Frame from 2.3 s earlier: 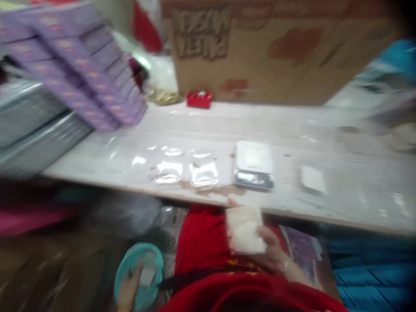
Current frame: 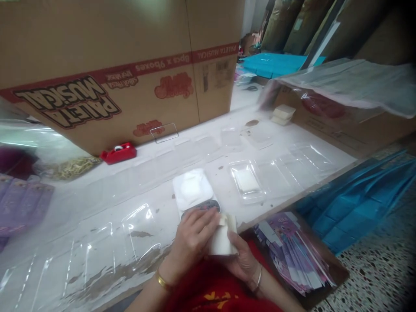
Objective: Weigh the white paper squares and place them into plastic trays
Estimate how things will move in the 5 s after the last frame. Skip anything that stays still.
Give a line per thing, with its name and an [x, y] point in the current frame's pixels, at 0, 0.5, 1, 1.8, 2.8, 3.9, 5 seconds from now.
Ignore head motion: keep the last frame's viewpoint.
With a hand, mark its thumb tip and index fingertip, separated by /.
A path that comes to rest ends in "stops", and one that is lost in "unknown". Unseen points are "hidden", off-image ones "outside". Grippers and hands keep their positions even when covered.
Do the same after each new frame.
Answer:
large stack of white paper squares: [222, 237] [221, 233] [221, 225] [236, 218] [231, 220] [239, 246] [229, 226]
thin stack of white paper squares: hidden hidden [204, 206] [195, 187] stops
left hand: [213, 229]/[223, 219] [209, 221]/[218, 221] [196, 193]/[199, 196] [176, 178]/[177, 179] [192, 187]/[192, 190] [231, 252]/[236, 237] [188, 186]/[187, 189]
right hand: [227, 233]/[210, 223] [228, 227]/[212, 223] [230, 220]/[212, 217] [245, 213]/[228, 197] [238, 215]/[223, 200] [243, 249]/[220, 225] [240, 225]/[219, 204]

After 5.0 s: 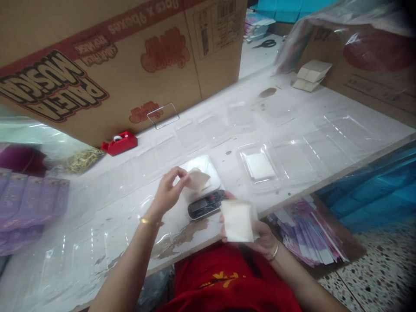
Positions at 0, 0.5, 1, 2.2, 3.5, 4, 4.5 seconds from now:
large stack of white paper squares: [238, 221] [241, 227] [244, 234] hidden [243, 243] [235, 249] [226, 255]
thin stack of white paper squares: [199, 179] [197, 180] [198, 178] [199, 180] [174, 200] [151, 233] [152, 232]
left hand: [189, 178]/[189, 182] [241, 249]/[245, 241] [203, 191]/[205, 186] [206, 218]/[213, 213] [169, 195]/[169, 197] [145, 225]/[149, 209] [141, 217]/[142, 217]

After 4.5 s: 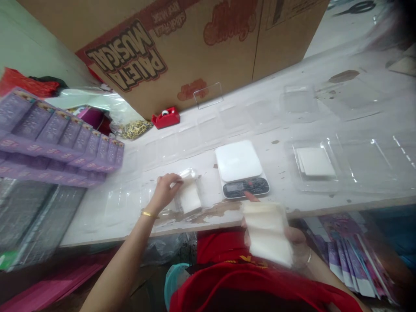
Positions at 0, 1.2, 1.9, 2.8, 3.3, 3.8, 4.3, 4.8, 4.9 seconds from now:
large stack of white paper squares: [267, 232] [268, 231] [259, 220] [266, 223] [269, 224] [272, 215] [280, 204] [307, 202] [310, 203]
thin stack of white paper squares: hidden hidden hidden hidden hidden [266, 209] [241, 160] stops
left hand: [181, 181]/[181, 182] [178, 186]/[174, 190] [202, 201]/[203, 192] [253, 224]/[269, 214] [258, 223]/[266, 209] [251, 204]/[261, 206] [237, 150]/[236, 152] [218, 146]/[218, 143] [218, 148]/[219, 145]
right hand: [284, 233]/[245, 200] [282, 232]/[248, 196] [275, 219]/[241, 199] unknown

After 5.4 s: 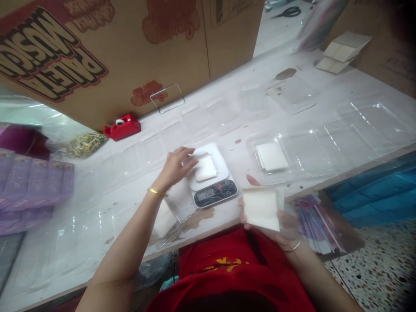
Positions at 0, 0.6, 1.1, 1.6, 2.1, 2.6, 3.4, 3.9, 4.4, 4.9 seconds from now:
large stack of white paper squares: [263, 209] [249, 226] [214, 245] [220, 241] [228, 226] [241, 207] [273, 204] [264, 207] [253, 205] [253, 216]
thin stack of white paper squares: [205, 168] [154, 201] [118, 238] [123, 228] stops
left hand: [196, 161]/[196, 153] [147, 198]/[148, 196] [117, 233]/[112, 221] [201, 237]/[209, 228] [216, 233]/[221, 215] [202, 163]/[203, 165] [174, 161]/[177, 160] [200, 167]/[201, 166] [202, 164]/[202, 168] [246, 215]/[252, 212]
right hand: [278, 214]/[250, 178] [258, 234]/[234, 191] [219, 255]/[199, 215] [217, 243]/[199, 236] [229, 227]/[207, 210] [247, 211]/[228, 185] [290, 211]/[259, 171] [277, 213]/[250, 176] [264, 211]/[240, 181] [261, 211]/[234, 198]

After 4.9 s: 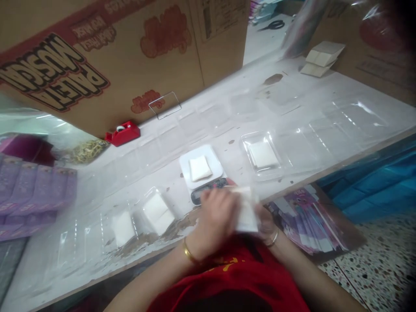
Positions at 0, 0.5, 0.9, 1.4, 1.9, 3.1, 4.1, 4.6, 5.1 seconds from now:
large stack of white paper squares: [244, 210] [247, 230] [244, 214] [240, 204] [250, 228] [243, 227] hidden hidden hidden
thin stack of white paper squares: [200, 168] [200, 168] [201, 168] [198, 167] [198, 167] [139, 213] [92, 240] stops
left hand: [235, 207]/[240, 204] [230, 218]/[233, 214] [199, 163]/[199, 167] [211, 181]/[211, 186] [235, 221]/[240, 219] [130, 215]/[132, 209] [201, 231]/[206, 217] [204, 221]/[214, 211] [209, 210]/[215, 207]
right hand: [249, 203]/[226, 194] [251, 231]/[226, 208] [257, 216]/[230, 186] [248, 206]/[226, 188] [256, 228]/[226, 214] [242, 226]/[225, 197] unknown

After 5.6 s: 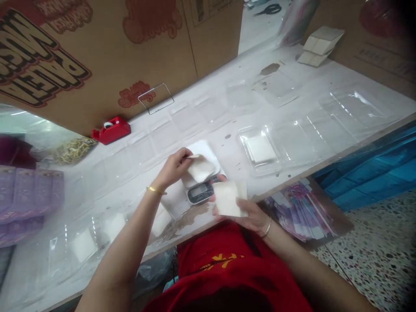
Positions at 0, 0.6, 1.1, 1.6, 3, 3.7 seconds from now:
large stack of white paper squares: [230, 198] [249, 199] [250, 212] [238, 205] [228, 195] [248, 193]
few white paper squares: hidden hidden hidden hidden [209, 177] [197, 162]
left hand: [192, 160]/[193, 161] [192, 167]/[195, 163] [237, 205]/[242, 193] [225, 197]/[232, 191] [197, 168]/[198, 170] [170, 159]/[171, 159]
right hand: [235, 200]/[217, 181] [262, 202]/[236, 175] [252, 209]/[238, 200] [242, 204]/[226, 197] [232, 195]/[215, 188] [254, 191]/[238, 171]

